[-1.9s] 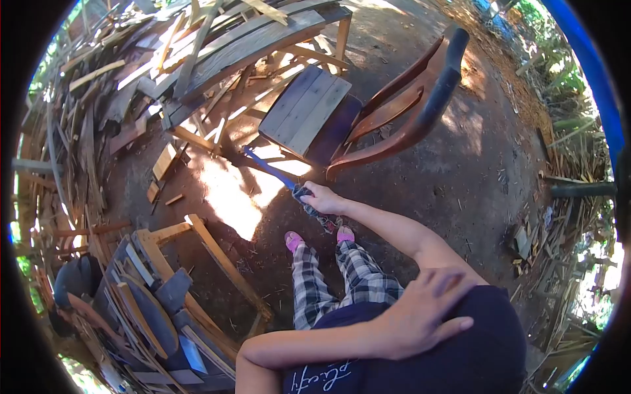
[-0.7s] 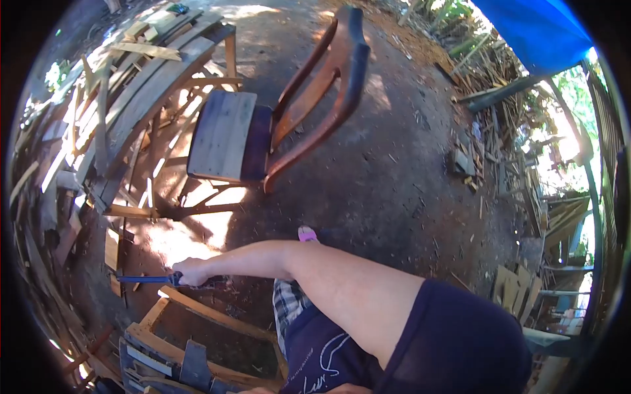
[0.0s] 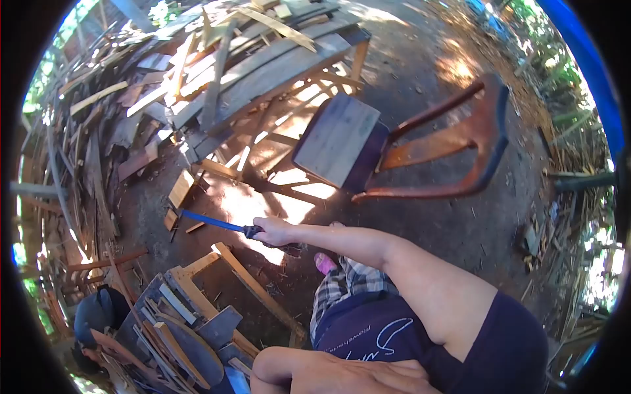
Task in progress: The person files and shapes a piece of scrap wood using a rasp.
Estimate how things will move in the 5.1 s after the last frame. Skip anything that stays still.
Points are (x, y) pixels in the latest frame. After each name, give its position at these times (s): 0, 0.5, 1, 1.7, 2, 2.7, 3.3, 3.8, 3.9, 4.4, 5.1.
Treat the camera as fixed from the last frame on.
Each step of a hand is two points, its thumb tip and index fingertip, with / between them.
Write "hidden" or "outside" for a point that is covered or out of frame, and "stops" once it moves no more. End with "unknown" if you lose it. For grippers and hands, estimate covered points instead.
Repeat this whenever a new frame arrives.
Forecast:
hand saw with narrow blade and wrapped handle: (237, 229) (240, 210) (288, 202) (339, 274) (356, 284) (368, 274) (374, 275) (294, 235) (286, 227) (267, 179) (131, 185)
left hand: outside outside/(461, 343) (356, 283)/(353, 271) (343, 301)/(345, 298) (361, 288)/(361, 287) (372, 292)/(369, 293) (367, 298)/(359, 298) (290, 254)/(287, 251) (281, 242)/(278, 240) (240, 222)/(239, 221) (124, 210)/(135, 207)
right hand: (254, 237)/(258, 231) (253, 220)/(256, 214) (305, 227)/(304, 222) (506, 295)/(506, 285) (561, 284)/(569, 285) (548, 257)/(542, 238) (417, 303)/(416, 297) outside outside outside (69, 236)/(92, 287)

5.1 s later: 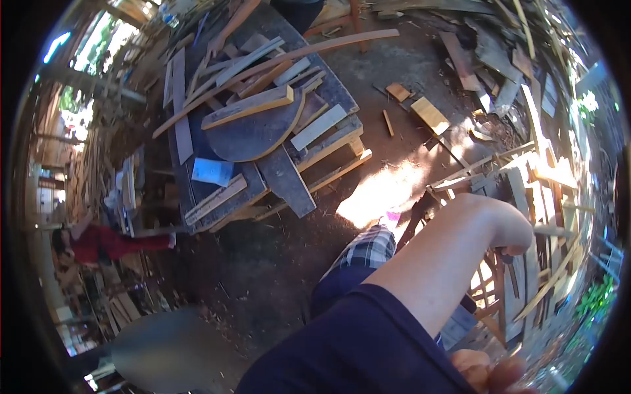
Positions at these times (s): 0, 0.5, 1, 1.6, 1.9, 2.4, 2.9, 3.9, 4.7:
hand saw with narrow blade and wrapped handle: (510, 265) (545, 215) (553, 220) (534, 233) (521, 242) (509, 196) (526, 175) (476, 254) (543, 231)
left hand: (492, 220)/(485, 220) (525, 213)/(519, 214) (535, 228)/(533, 224) (515, 257)/(524, 243) (534, 277)/(527, 277) (554, 370)/(549, 362) unknown

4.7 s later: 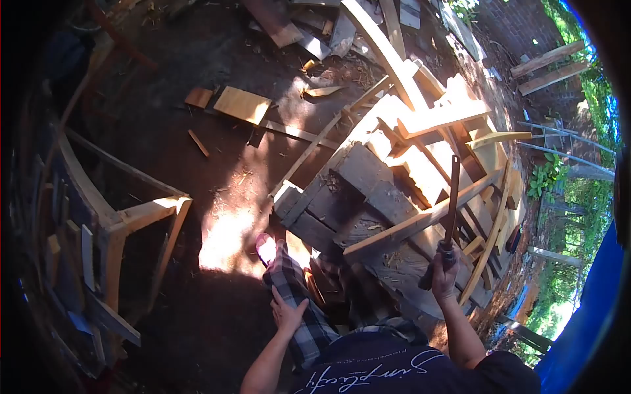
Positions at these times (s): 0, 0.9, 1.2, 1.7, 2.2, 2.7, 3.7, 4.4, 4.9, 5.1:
hand saw with narrow blade and wrapped handle: (451, 222) (455, 235) (458, 240) (457, 236) (464, 233) (459, 236) (426, 244) (426, 238) (426, 240) (428, 258)
left hand: (307, 303)/(271, 287) (293, 298)/(261, 293) (306, 305)/(289, 295) (355, 306)/(350, 300) (416, 263)/(418, 256) (419, 266)/(423, 255) (402, 226)/(396, 213) (406, 233)/(402, 222) stops
right hand: (436, 255)/(440, 247) (440, 260)/(443, 257) (444, 262)/(445, 262) (442, 261)/(446, 254) (444, 261)/(450, 252) (446, 261)/(448, 259) (421, 272)/(428, 266) (423, 264)/(427, 260) (427, 264)/(429, 257) (428, 280)/(430, 273)

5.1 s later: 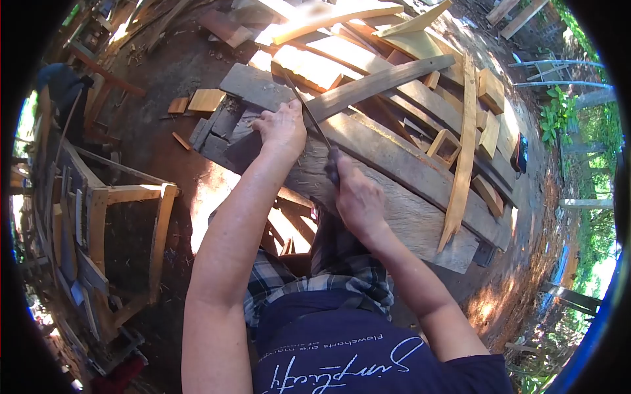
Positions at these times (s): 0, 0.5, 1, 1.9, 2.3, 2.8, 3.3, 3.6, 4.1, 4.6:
hand saw with narrow blade and wrapped handle: (321, 135) (319, 128) (309, 118) (310, 119) (310, 118) (295, 99) (310, 116) (301, 105) (314, 125) (316, 126)
right hand: (342, 171)/(339, 160) (342, 171)/(345, 161) (331, 152)/(331, 144) (331, 154)/(330, 145) (331, 150)/(327, 136) (321, 130)/(318, 121) (333, 148)/(329, 138) (323, 137)/(321, 127) (332, 155)/(331, 145) (336, 158)/(333, 148)

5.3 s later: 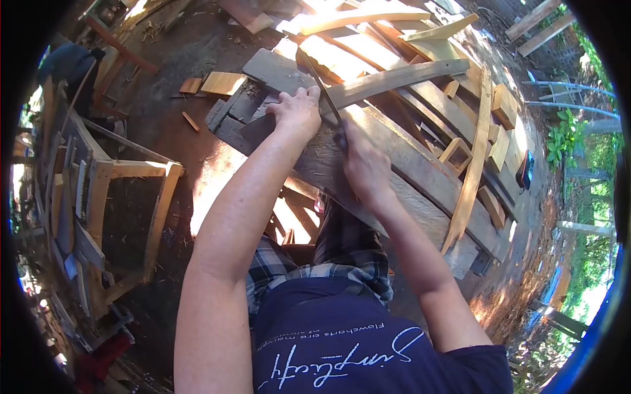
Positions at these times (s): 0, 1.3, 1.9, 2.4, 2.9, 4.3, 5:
hand saw with narrow blade and wrapped handle: (334, 110) (326, 94) (334, 111) (326, 94) (329, 98) (326, 95) (329, 104)

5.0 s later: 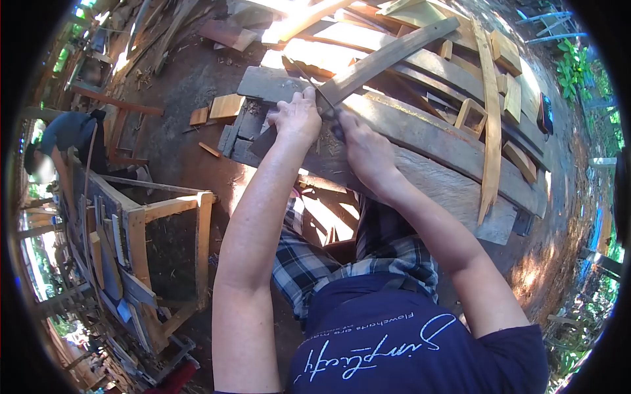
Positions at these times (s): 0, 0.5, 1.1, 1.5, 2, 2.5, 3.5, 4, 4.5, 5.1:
hand saw with narrow blade and wrapped handle: (326, 102) (316, 90) (337, 111) (333, 108) (321, 94) (315, 91) (322, 106) (318, 95) (333, 110) (325, 101)
right hand: (354, 130)/(349, 120) (344, 115)/(335, 100) (362, 138)/(358, 130) (355, 131)/(350, 122) (351, 125)/(346, 113) (343, 118)/(337, 107) (342, 135)/(342, 127) (348, 128)/(342, 117) (360, 139)/(354, 130) (349, 128)/(342, 110)

